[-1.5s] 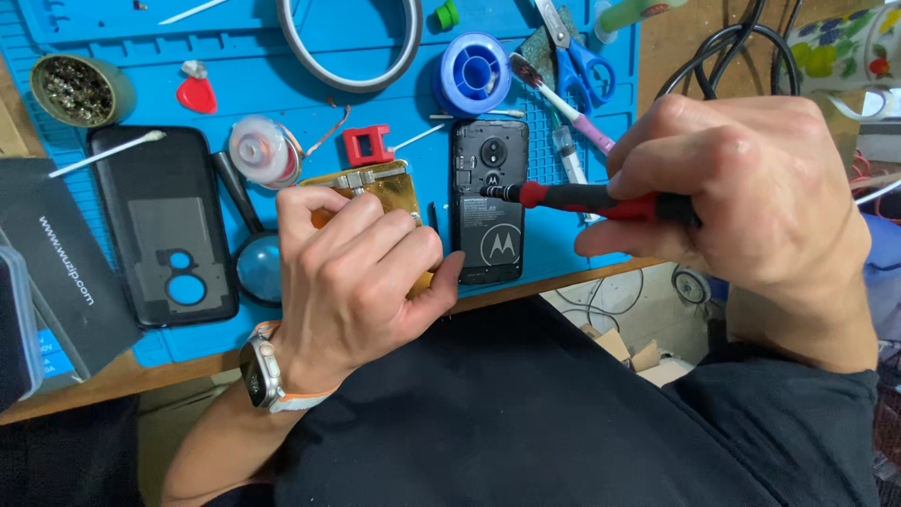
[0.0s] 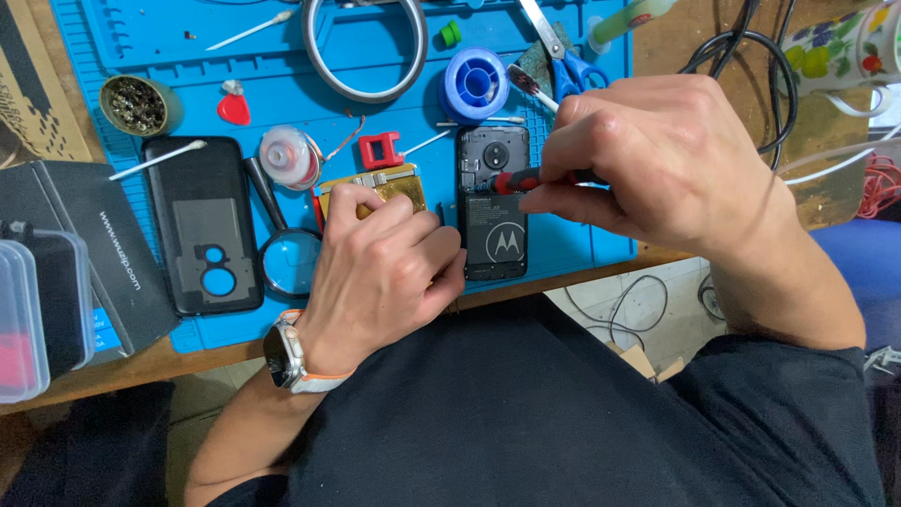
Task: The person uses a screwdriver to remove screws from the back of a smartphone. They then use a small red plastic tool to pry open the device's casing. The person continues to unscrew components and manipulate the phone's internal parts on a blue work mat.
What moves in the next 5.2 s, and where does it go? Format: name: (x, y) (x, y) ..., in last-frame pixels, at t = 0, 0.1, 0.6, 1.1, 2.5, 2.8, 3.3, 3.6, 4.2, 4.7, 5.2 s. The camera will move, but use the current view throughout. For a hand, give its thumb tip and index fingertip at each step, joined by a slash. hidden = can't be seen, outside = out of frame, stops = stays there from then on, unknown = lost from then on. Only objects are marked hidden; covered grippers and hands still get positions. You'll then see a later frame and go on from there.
red and black precision screwdriver: (552, 177) (552, 178) (550, 176) (520, 190) (515, 172) hidden hidden hidden hidden hidden hidden
left hand: (455, 243)/(437, 266) (455, 238)/(436, 265) (459, 239)/(435, 263) (477, 231)/(455, 218) (512, 188)/(501, 174) (550, 217)/(528, 184) (522, 269)/(560, 179) (497, 246)/(544, 176) (507, 222)/(557, 179) (504, 208)/(555, 182) (493, 205)/(558, 192)
right hand: (523, 200)/(559, 160) (522, 201)/(561, 159) (520, 197)/(553, 160) (499, 205)/(521, 172) (646, 200)/(661, 197) (644, 195)/(657, 196) (577, 210)/(556, 138) (514, 203)/(506, 188) (535, 198)/(502, 179) (500, 224)/(499, 161) (530, 203)/(499, 184)

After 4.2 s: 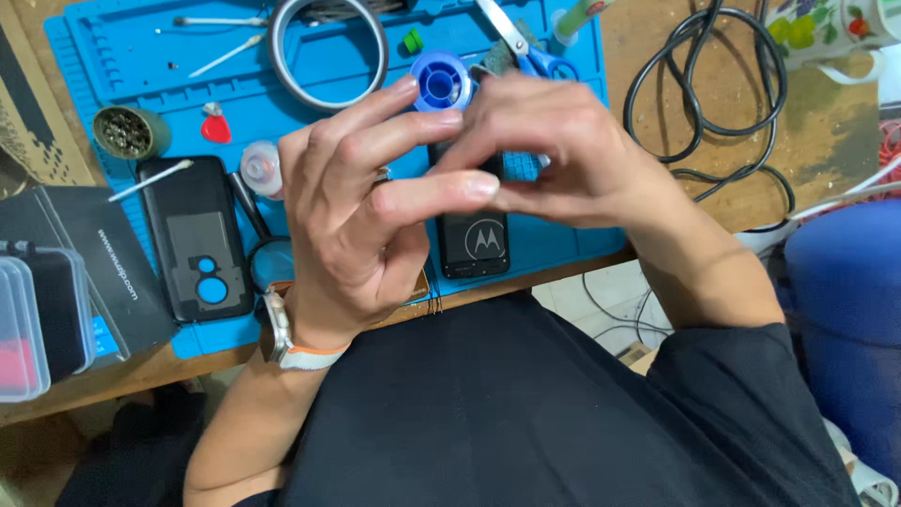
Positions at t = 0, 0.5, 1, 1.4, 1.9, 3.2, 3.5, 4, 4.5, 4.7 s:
left hand: (424, 219)/(481, 174) (429, 206)/(481, 178) (416, 203)/(486, 187) (418, 214)/(476, 176) (418, 192)/(479, 166) (444, 190)/(475, 158) (438, 179)/(476, 160) (432, 178)/(479, 163) (431, 180)/(475, 155) (442, 174)/(481, 155)
right hand: (465, 194)/(440, 179) (441, 223)/(435, 161) (463, 200)/(443, 184) (462, 195)/(440, 172) (454, 193)/(453, 162) (436, 219)/(449, 164) (457, 192)/(449, 167) (447, 191)/(454, 164) (447, 213)/(437, 148) (445, 200)/(465, 155)

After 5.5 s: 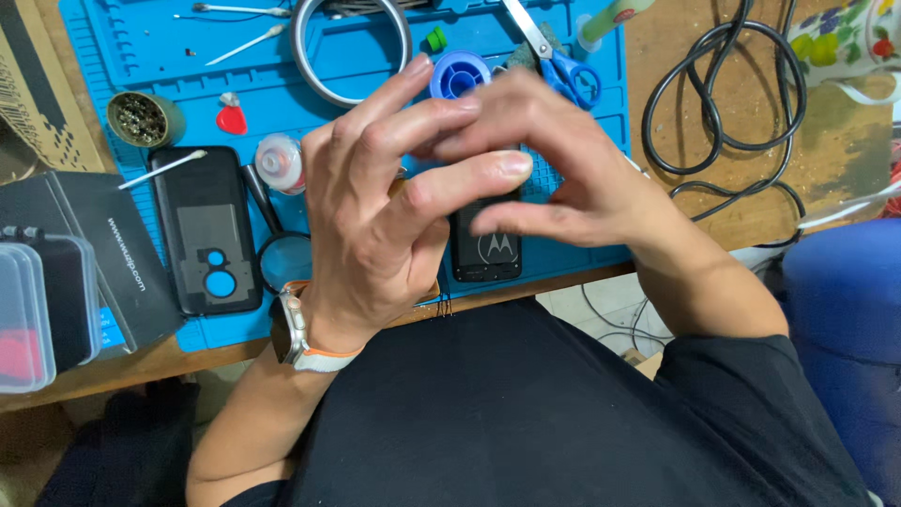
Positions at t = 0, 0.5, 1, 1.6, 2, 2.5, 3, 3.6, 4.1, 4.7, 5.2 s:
red and black precision screwdriver: hidden (531, 173) (732, 168) (469, 161) (529, 152) (585, 178) (600, 186) (518, 189) (492, 200) (495, 203) (516, 174)
small red plastic magnetizer block: hidden hidden (367, 151) (367, 151) (367, 151) (374, 148) (379, 154) (340, 179) (352, 186) (351, 190) (360, 194)
left hand: (479, 185)/(511, 158) (452, 187)/(481, 164) (360, 377)/(403, 337) (354, 384)/(354, 360) (375, 185)/(359, 137) (381, 144)/(370, 114) (387, 153)/(376, 141) (287, 185)/(328, 127) (304, 192)/(344, 136) (307, 200)/(343, 143) (319, 207)/(339, 152)
right hand: (481, 231)/(456, 156) (510, 195)/(507, 152) (754, 205)/(787, 163) (486, 175)/(518, 149) (562, 137)/(598, 137) (649, 158)/(661, 149) (670, 167)/(676, 164) (581, 206)/(592, 185) (547, 218)/(561, 195) (557, 221)/(571, 198) (516, 212)/(557, 200)

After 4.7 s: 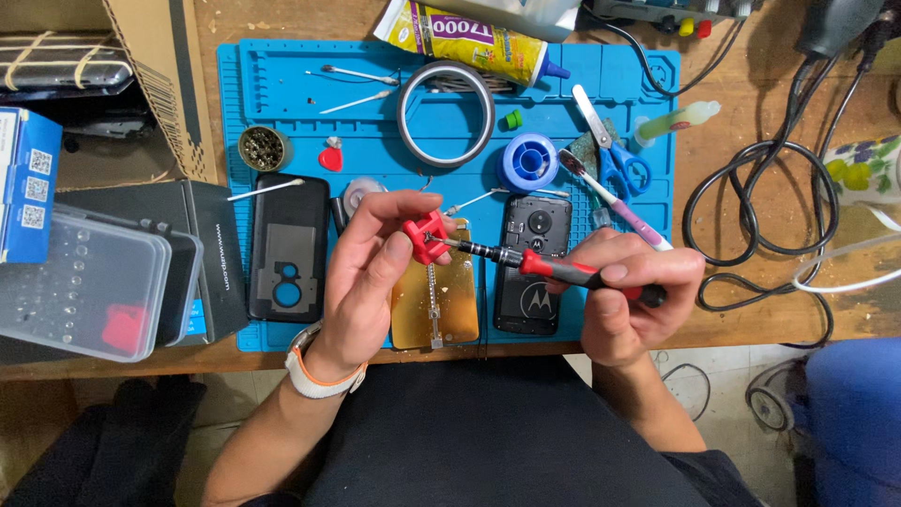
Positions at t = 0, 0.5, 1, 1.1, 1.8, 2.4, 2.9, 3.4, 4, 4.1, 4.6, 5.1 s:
red and black precision screwdriver: (552, 269) (573, 247) (579, 245) (578, 248) (593, 251) (592, 255) (593, 260) (597, 273) (601, 278) (605, 288) (590, 299) (607, 298)
small red plastic magnetizer block: (427, 237) (433, 241) (447, 246) (446, 247) (439, 250) (451, 257) (444, 264) (428, 259) (456, 259) (454, 262) stops
left hand: (400, 242)/(432, 199) (408, 249)/(427, 206) (451, 270)/(430, 236) (454, 269)/(430, 237) (444, 276)/(405, 246) (457, 272)/(463, 225) (466, 281)/(457, 238) (452, 277)/(437, 235) (475, 274)/(457, 240) (472, 278)/(452, 242) (476, 282)/(464, 246) (478, 281)/(467, 242)
right hand: (606, 294)/(618, 275) (569, 279)/(605, 275) (591, 263)/(605, 236) (585, 267)/(604, 245) (617, 286)/(646, 276) (613, 287)/(647, 279) (614, 291)/(644, 282) (621, 304)/(665, 300) (623, 306)/(665, 298) (630, 318)/(671, 301) (616, 331)/(638, 301) (654, 326)/(659, 299)

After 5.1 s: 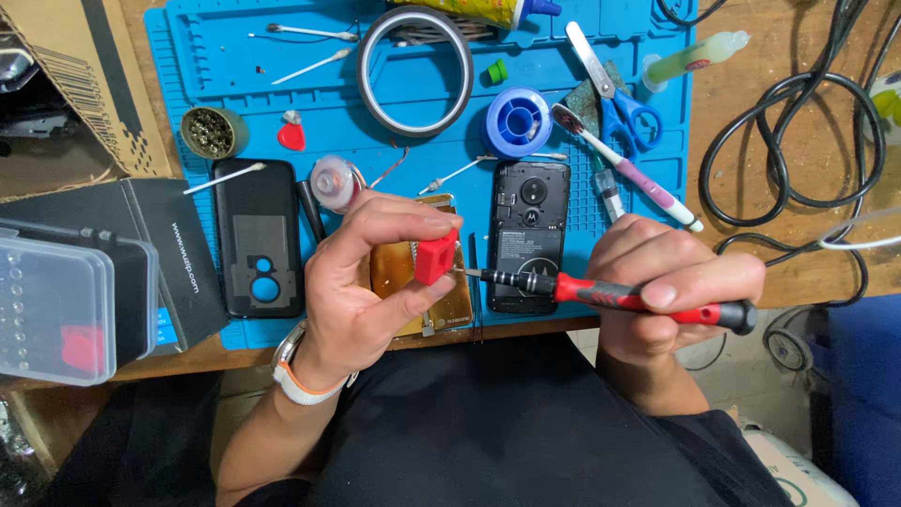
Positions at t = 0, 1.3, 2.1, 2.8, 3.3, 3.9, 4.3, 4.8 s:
red and black precision screwdriver: (602, 294) (616, 285) (610, 288) (596, 284) (600, 287) (626, 277) (620, 276) (624, 268)
small red plastic magnetizer block: (435, 258) (429, 162) stops
left hand: (455, 276)/(439, 233) (459, 268)/(454, 230) (451, 275)/(442, 263) (449, 263)/(440, 259) (454, 272)/(450, 267) (493, 268)/(475, 254) (488, 264)/(471, 258) (499, 269)/(478, 252)
right hand: (658, 329)/(665, 292) (679, 311)/(677, 278) (667, 312)/(671, 284) (633, 296)/(641, 275) (612, 312)/(638, 291) (644, 300)/(668, 275) (638, 300)/(661, 276) (649, 289)/(663, 258)

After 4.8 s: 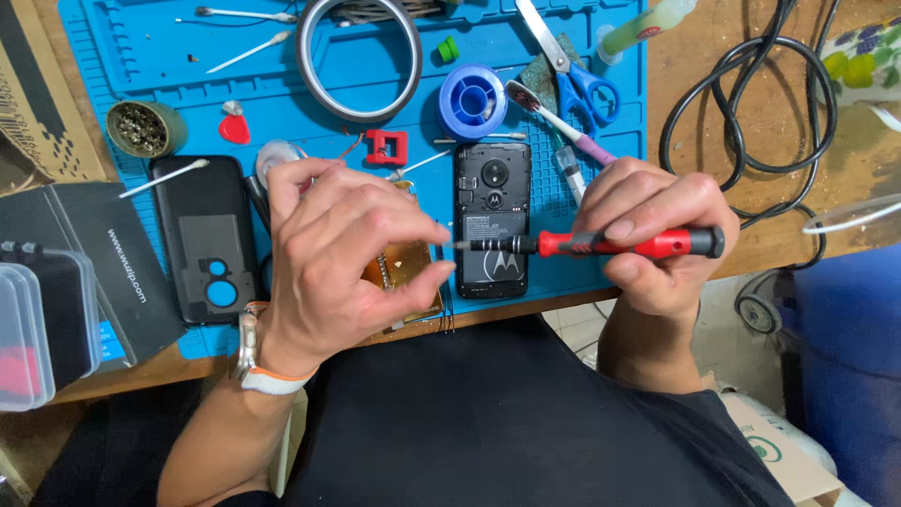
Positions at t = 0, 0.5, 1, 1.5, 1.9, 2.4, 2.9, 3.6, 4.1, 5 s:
red and black precision screwdriver: (586, 244) (752, 167) (719, 181) (682, 170) (670, 158) (642, 199) (612, 199) (683, 203) (683, 130) (649, 109)
left hand: (460, 253)/(437, 237) (481, 260)/(456, 259) (523, 287)/(482, 307) (525, 284)/(477, 298) (518, 287)/(473, 300) (490, 301)/(477, 299) (492, 299)/(481, 300) (496, 314)/(489, 298) (501, 309)/(498, 291) (506, 293)/(498, 283)
right hand: (611, 263)/(624, 231) (811, 211)/(798, 176) (768, 205)/(804, 177) (709, 207)/(765, 177) (696, 195)/(758, 165) (637, 206)/(665, 209) (598, 212)/(614, 206) (687, 222)/(722, 200) (681, 131)/(798, 63) (642, 129)/(740, 79)

